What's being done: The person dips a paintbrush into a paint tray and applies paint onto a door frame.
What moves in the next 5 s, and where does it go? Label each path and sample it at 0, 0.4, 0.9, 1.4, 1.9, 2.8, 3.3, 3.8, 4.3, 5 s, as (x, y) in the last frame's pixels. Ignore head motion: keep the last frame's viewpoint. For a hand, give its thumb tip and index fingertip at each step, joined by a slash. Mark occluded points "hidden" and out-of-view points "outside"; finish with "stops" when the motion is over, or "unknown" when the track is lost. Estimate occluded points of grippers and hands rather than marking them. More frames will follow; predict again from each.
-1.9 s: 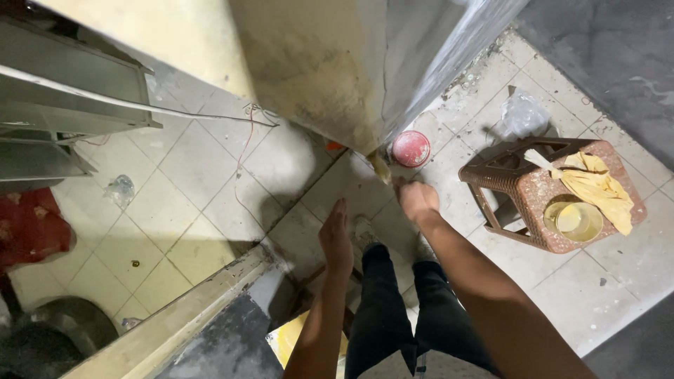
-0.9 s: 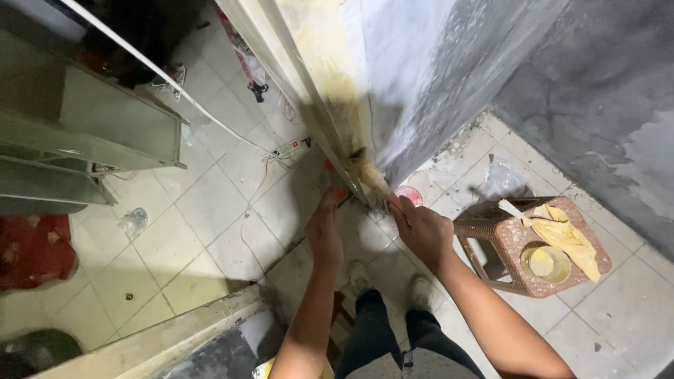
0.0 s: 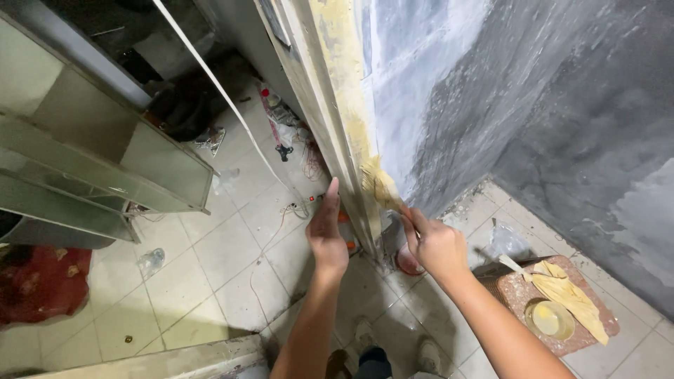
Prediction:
wide paintbrush with orange handle: (385, 194) (381, 163) (399, 25) (392, 120) (377, 36) (373, 131) (374, 73) outside outside (357, 56)
left hand: (329, 205)/(333, 185) (325, 193)/(329, 169) (320, 163)/(326, 132) (314, 142)/(318, 106) (303, 130)/(303, 89) (297, 134)/(298, 92) (298, 127)/(297, 86) (274, 90)/(270, 33) (252, 45)/outside (224, 24)/outside
right hand: (404, 218)/(408, 209) (396, 185)/(406, 187) (424, 86)/(440, 69) (417, 150)/(422, 137) (407, 86)/(410, 64) (399, 166)/(403, 151) (402, 98)/(410, 101) outside (396, 13)/(398, 8) (390, 64)/(389, 58)

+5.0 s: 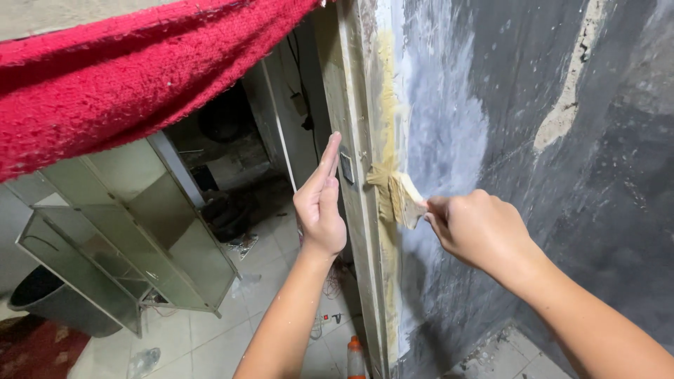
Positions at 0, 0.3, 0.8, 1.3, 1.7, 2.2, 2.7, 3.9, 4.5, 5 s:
wide paintbrush with orange handle: (406, 200) (401, 139) outside (424, 28) (420, 79) (417, 77) (415, 78) (425, 72) (415, 55) (415, 65)
left hand: (328, 177)/(332, 141) (334, 174)/(337, 138) (332, 171)/(333, 129) (331, 174)/(332, 133) (329, 175)/(330, 133) (328, 182)/(328, 142) (324, 181)/(324, 141) (333, 114)/(330, 67) (347, 108)/(346, 57) (338, 106)/(339, 56)
right hand: (430, 210)/(430, 204) (420, 156)/(426, 149) (472, 9)/outside (450, 56)/(455, 47) (450, 101)/(456, 84) (456, 98)/(454, 95) (457, 94)/(461, 89) (472, 86)/(472, 79) (457, 73)/(457, 70) (458, 77)/(456, 76)

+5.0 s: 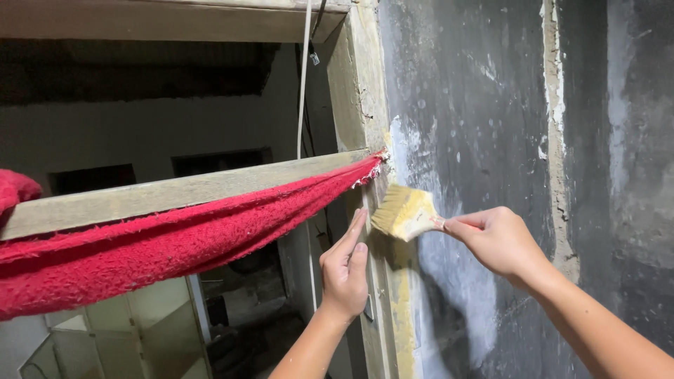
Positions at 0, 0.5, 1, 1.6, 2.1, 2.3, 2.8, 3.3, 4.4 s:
wide paintbrush with orange handle: (417, 216) (414, 211) (408, 223) (419, 209) (414, 208) (404, 227) (416, 234) (391, 214) (393, 262)
left hand: (361, 244)/(362, 211) (362, 244)/(363, 212) (361, 237)/(361, 205) (357, 236)/(355, 208) (350, 238)/(349, 209) (350, 240)/(349, 211) (350, 249)/(351, 220) (349, 256)/(350, 225) (352, 280)/(355, 250)
right hand: (449, 225)/(449, 224) (445, 220)/(450, 215) (440, 229)/(444, 226) (442, 217)/(449, 211) (432, 224)/(441, 228) (421, 245)/(428, 249) (435, 256)/(440, 257) (419, 262)/(414, 243) (409, 307)/(412, 288)

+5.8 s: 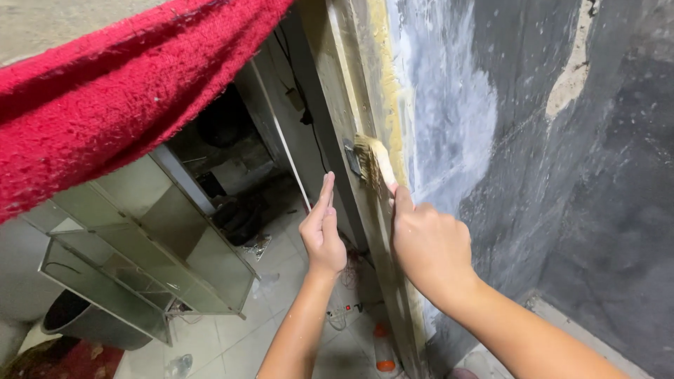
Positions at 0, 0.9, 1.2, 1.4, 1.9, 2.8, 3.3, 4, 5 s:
wide paintbrush with orange handle: (380, 166) (387, 221) (386, 224) (387, 241) (390, 237) (398, 262) (403, 282) (405, 295) (408, 300)
left hand: (328, 208)/(330, 177) (342, 231)/(344, 206) (344, 239)/(346, 215) (344, 246)/(346, 225) (347, 265)/(351, 247) (345, 278)/(349, 262) (353, 283)/(358, 270) (360, 298)/(363, 282) (368, 303)/(374, 288)
right hand: (402, 212)/(405, 191) (409, 267)/(406, 239) (413, 274)/(406, 243) (411, 285)/(405, 259) (416, 289)/(409, 258) (415, 308)/(413, 282) (420, 328)/(419, 300) (418, 317)/(425, 320) (415, 330)/(425, 329)

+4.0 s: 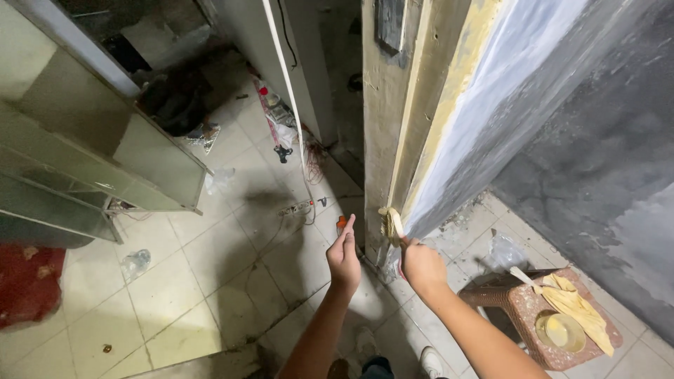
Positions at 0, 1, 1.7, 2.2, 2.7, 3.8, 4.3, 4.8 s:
wide paintbrush with orange handle: (395, 225) (397, 230) (395, 249) (389, 281) (409, 321) outside outside outside
left hand: (350, 235)/(352, 217) (360, 240)/(365, 223) (357, 264)/(361, 248) (354, 304)/(354, 287) (364, 350)/(360, 326) outside outside outside
right hand: (409, 249)/(416, 250) (405, 262)/(414, 259) (406, 271)/(414, 275) (410, 300)/(419, 303) (429, 331)/(437, 330) outside outside outside

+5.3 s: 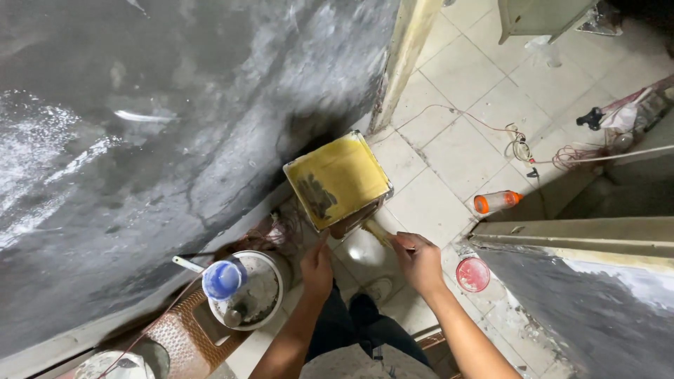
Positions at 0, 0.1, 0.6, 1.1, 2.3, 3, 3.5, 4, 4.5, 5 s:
wide paintbrush with orange handle: (379, 233) (374, 228) (365, 200) (377, 163) (378, 184) (365, 161) (363, 167) (396, 176) (379, 192) (395, 181)
left hand: (324, 247)/(324, 231) (323, 244)/(326, 231) (326, 227)/(325, 235) (340, 208)/(342, 200) (347, 203)/(349, 199) (343, 197)/(348, 195) (340, 199)/(345, 198) (349, 201)/(346, 192) stops
right hand: (394, 242)/(397, 234) (391, 239)/(391, 231) (374, 209)/(378, 205) (378, 174)/(380, 172) (382, 191)/(388, 193) (369, 173)/(365, 167) (370, 178)/(366, 175) (399, 181)/(405, 182) (391, 197)/(384, 191) (404, 187)/(400, 184)

